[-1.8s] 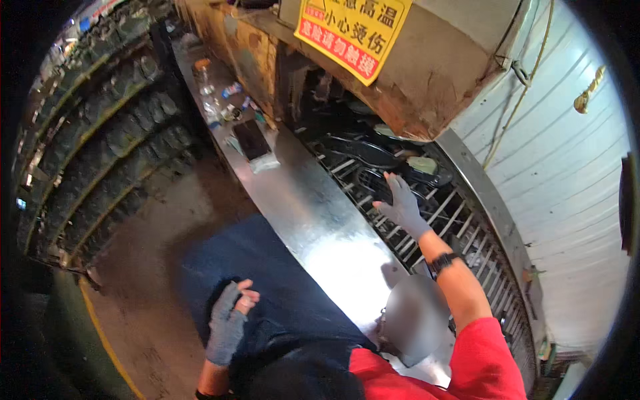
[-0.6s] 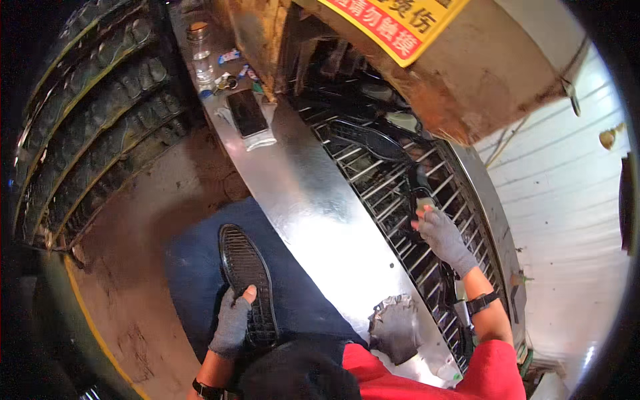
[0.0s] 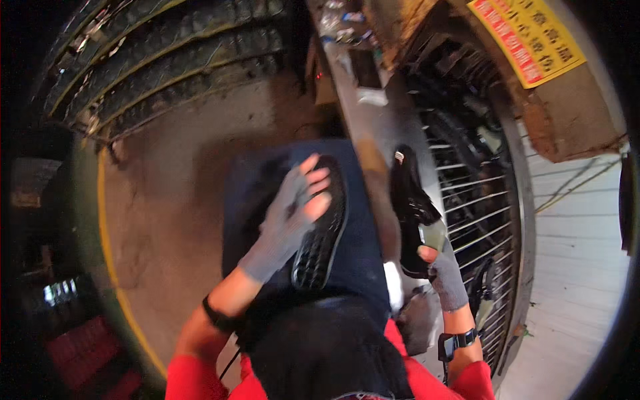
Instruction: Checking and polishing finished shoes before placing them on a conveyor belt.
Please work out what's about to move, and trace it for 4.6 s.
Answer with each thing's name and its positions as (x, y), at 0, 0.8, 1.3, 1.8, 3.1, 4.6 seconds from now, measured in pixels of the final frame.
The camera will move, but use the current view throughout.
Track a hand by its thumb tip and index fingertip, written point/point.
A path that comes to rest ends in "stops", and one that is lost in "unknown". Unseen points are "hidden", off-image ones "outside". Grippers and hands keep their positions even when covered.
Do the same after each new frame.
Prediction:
black rubber shoe sole: (322, 228) (315, 217) (310, 210) (294, 223) (265, 203) (308, 222)
glossy black loafer on green last: (416, 215) (353, 244) (379, 218) (321, 225) (268, 252) (303, 264)
left hand: (318, 195)/(309, 162) (307, 167)/(369, 174) (296, 140)/(318, 135) (270, 135)/(322, 131) (250, 287)/(213, 190) (259, 267)/(266, 190)
right hand: (419, 251)/(419, 226) (382, 236)/(336, 232) (416, 204)/(356, 219) (360, 209)/(320, 224) (339, 255)/(321, 238) (330, 280)/(324, 226)

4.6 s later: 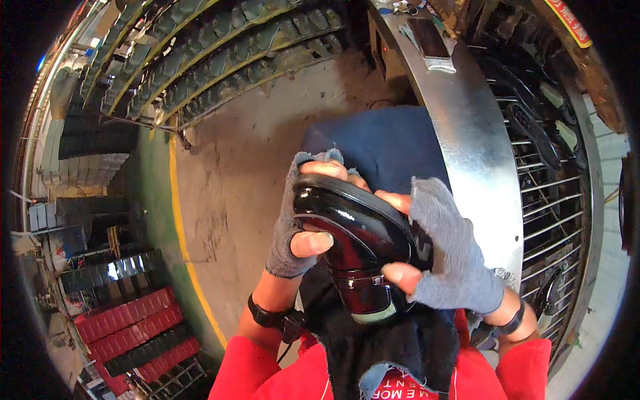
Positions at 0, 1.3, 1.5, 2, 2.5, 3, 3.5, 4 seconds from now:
black rubber shoe sole: (375, 200) (386, 214) (395, 203) (386, 250) (382, 291) (381, 253) (392, 202) (386, 196)
glossy black loafer on green last: (358, 245) (428, 209) (427, 209) (418, 261) (417, 298) (421, 226) (342, 226) (351, 231)
left hand: (318, 244)/(332, 166) (392, 181)/(406, 158) (396, 187)/(406, 173) (390, 272)/(395, 219) (388, 229)/(398, 245) (340, 185)/(370, 185) (296, 176)/(350, 169) (284, 199)/(358, 185)
right hand: (393, 264)/(391, 204) (424, 247)/(422, 185) (414, 241)/(423, 178) (399, 301)/(411, 217) (398, 329)/(411, 260) (456, 159)/(403, 183) (391, 312)/(390, 281) (376, 282)/(397, 207)

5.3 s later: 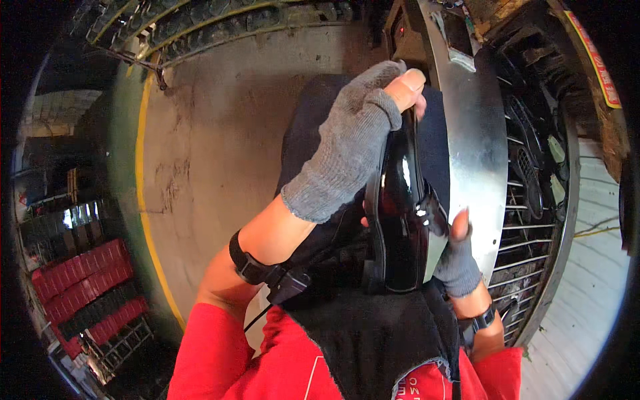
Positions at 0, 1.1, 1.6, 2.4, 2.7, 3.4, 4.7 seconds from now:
black rubber shoe sole: (374, 205) (396, 127) hidden hidden hidden hidden hidden
glossy black loafer on green last: (408, 205) (430, 136) (521, 282) (520, 291) stops
black rubber shoe sole: (527, 180) (527, 180) (527, 180) (405, 170) (380, 168) (391, 182) (362, 172)
glossy black loafer on green last: (557, 188) (557, 188) (557, 188) (557, 188) (552, 211) (498, 212) (414, 181)
left hand: (420, 84)/(421, 113) (394, 168)/(394, 140) outside (417, 163)/(418, 164) (378, 175)/(379, 176) (427, 147)/(428, 119) (380, 65)/(428, 85)
right hand: (422, 195)/(385, 191) (449, 148)/(411, 140) (514, 290)/(521, 286) (488, 205)/(505, 169) (557, 206)/(546, 204) (494, 242)/(483, 221) (444, 180)/(399, 172)

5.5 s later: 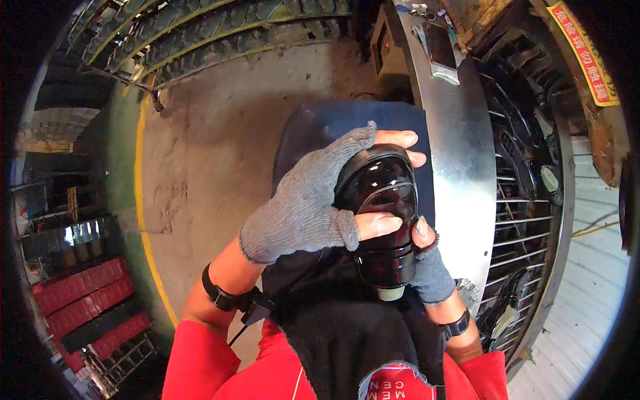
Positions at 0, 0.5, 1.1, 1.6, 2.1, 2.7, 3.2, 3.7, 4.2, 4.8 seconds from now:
black rubber shoe sole: (345, 180) (333, 168) (392, 184) (377, 190) (360, 267) (368, 295) (337, 276) (383, 200) (376, 184) (320, 171)
glossy black loafer on green last: (383, 220) (357, 226) (429, 206) (421, 207) (420, 275) (393, 306) (404, 278) (336, 218) (362, 229) (369, 226)
left hand: (393, 234)/(399, 135) (308, 283)/(292, 133) (401, 174)/(410, 157) (391, 188)/(394, 168) (382, 257)/(400, 231) (390, 229)/(387, 248) (326, 173)/(352, 164) (276, 153)/(345, 163) (284, 185)/(355, 165) (333, 218)/(333, 162)
right hand: (419, 211)/(367, 213) (438, 229)/(401, 229) (414, 239)/(422, 176) (393, 236)/(415, 177) (384, 322)/(413, 229) (375, 336)/(401, 265) (441, 230)/(379, 204) (401, 262)/(397, 250) (357, 243)/(394, 154) (395, 232)/(377, 170)

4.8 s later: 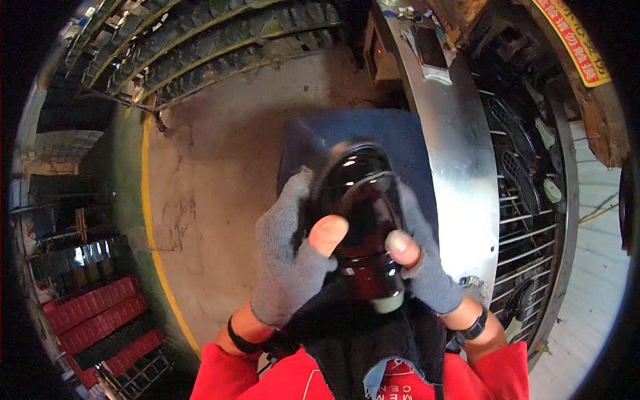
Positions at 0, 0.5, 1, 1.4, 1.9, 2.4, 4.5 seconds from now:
black rubber shoe sole: (322, 180) (359, 230) (355, 237) (348, 212) (387, 163) hidden hidden
glossy black loafer on green last: (364, 225) (381, 236) (376, 230) (369, 190) (416, 165) (531, 280) (514, 312)
black rubber shoe sole: (521, 182) (521, 182) (521, 182) (521, 182) (521, 182) (521, 182) (355, 189)
glossy black loafer on green last: (552, 189) (552, 189) (552, 189) (552, 189) (552, 189) (552, 189) (543, 208)
left hand: (332, 221)/(330, 170) (390, 99)/(395, 156) (356, 140)/(373, 139) (359, 148)/(347, 111) (362, 172)/(379, 166) (366, 175)/(377, 175) (364, 183)/(364, 182)
right hand: (392, 230)/(373, 174) (416, 191)/(375, 194) (401, 259)/(386, 231) (396, 191)/(383, 185) (432, 172)/(405, 167) (519, 282)/(535, 269) (552, 198)/(544, 199)

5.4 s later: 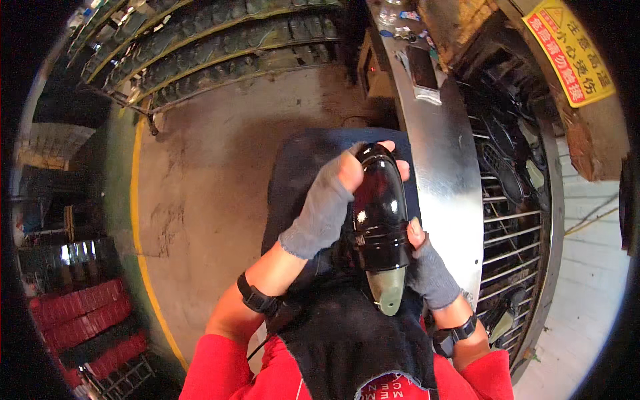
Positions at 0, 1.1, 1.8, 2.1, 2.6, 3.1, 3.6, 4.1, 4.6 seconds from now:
black rubber shoe sole: hidden (339, 213) (339, 208) (339, 210) (325, 202) (319, 194) (370, 210) (362, 210) (358, 287)
glossy black loafer on green last: (380, 222) (368, 221) (369, 219) (369, 217) (356, 230) (338, 237) (418, 223) (410, 215) (402, 277)
left hand: (363, 160)/(386, 142) (336, 123)/(378, 126) (333, 123)/(381, 131) (337, 129)/(386, 134) (361, 248)/(363, 160) (292, 291)/(276, 156) (397, 197)/(394, 163) (378, 205)/(379, 182) (373, 229)/(376, 247)
right hand: (420, 215)/(375, 212) (408, 213)/(364, 213) (405, 215)/(366, 213) (406, 213)/(369, 212) (391, 230)/(354, 242) (420, 242)/(384, 244) (408, 249)/(411, 194) (381, 250)/(398, 197) (377, 327)/(395, 250)

